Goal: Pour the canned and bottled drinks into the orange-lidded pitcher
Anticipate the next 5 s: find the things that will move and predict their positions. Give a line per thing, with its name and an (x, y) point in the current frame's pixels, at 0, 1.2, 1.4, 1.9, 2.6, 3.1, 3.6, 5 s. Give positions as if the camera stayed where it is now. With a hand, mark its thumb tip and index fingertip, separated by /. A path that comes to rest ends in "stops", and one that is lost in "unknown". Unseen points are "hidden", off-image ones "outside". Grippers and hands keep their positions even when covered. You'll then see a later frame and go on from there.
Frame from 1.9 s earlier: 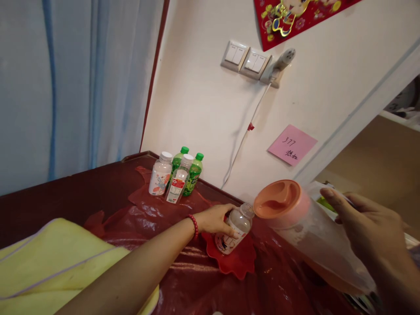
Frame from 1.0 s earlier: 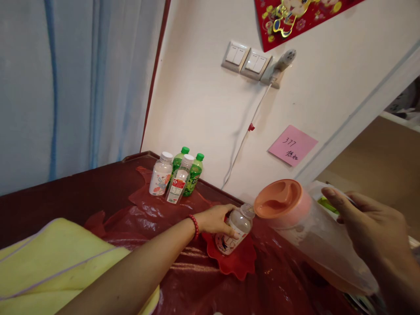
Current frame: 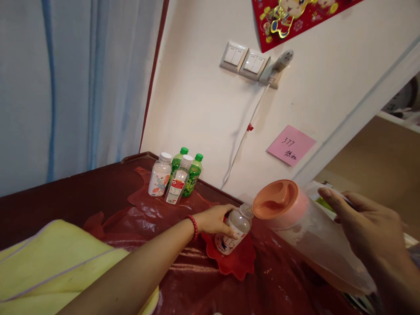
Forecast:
clear pitcher with orange lid: (308, 234) (301, 229) (287, 229) (272, 231) (272, 232) (273, 232) hidden (321, 249)
clear bottle with white printed label: (233, 231) (234, 227) (235, 227) (237, 224) (238, 222) (237, 222) (236, 221) (239, 224)
left hand: (238, 242)/(242, 215) (239, 237)/(242, 214) (239, 236)/(243, 213) (240, 229)/(241, 208) (244, 227)/(240, 206) (245, 225)/(238, 203) (243, 225)/(236, 202) (244, 230)/(241, 207)
right hand: (320, 190)/(329, 208) (319, 187)/(343, 216) (325, 198)/(332, 224) (328, 231)/(317, 232) (328, 243)/(319, 240) (335, 247)/(327, 244) unknown

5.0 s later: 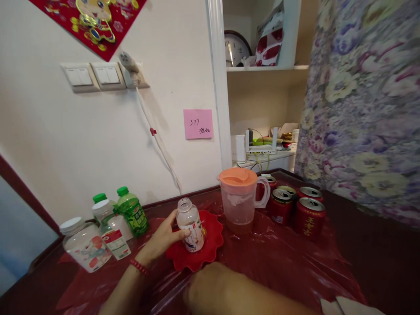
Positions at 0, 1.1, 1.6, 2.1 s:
clear bottle with white printed label: (190, 226) (196, 230) (199, 231) (202, 231)
white bottle cap: hidden (204, 208) (203, 210) (204, 216)
left hand: (191, 229)/(189, 208) (201, 238)/(198, 208) (203, 241)/(203, 210) (204, 249)/(204, 215)
right hand: outside (205, 219)/(208, 210) (206, 221)/(201, 211) (208, 221)/(206, 214)

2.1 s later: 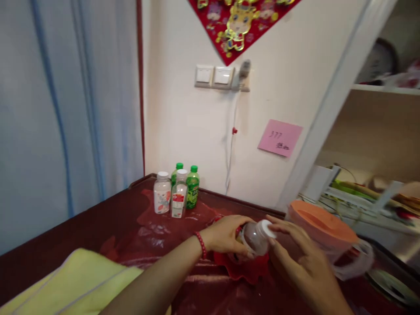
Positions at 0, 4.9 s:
clear bottle with white printed label: (253, 240) outside
white bottle cap: (268, 229) outside
left hand: (250, 258)/(258, 226) outside/(375, 289)

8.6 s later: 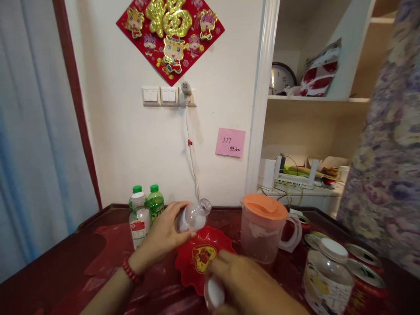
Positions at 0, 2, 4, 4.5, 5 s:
clear bottle with orange fruit label: (192, 218) (203, 235) (194, 240) (196, 235) (196, 243)
left hand: (194, 231)/(192, 206) (203, 236)/(200, 220) (201, 244)/(202, 224) (201, 246)/(201, 222) (203, 249)/(204, 227)
right hand: (221, 302)/(209, 286) (293, 228)/(285, 224) unknown

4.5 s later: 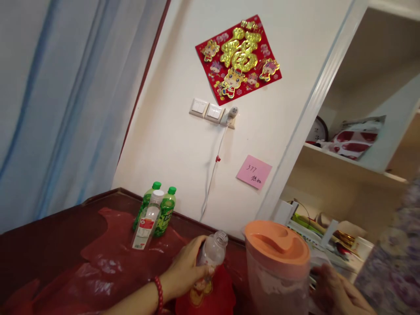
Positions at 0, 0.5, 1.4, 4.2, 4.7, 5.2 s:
clear pitcher with orange lid: hidden (278, 279) (267, 265) (270, 260) stops
clear bottle with orange fruit label: (210, 257) (208, 267) stops
left hand: (208, 271)/(211, 243) (209, 276)/(212, 249) stops

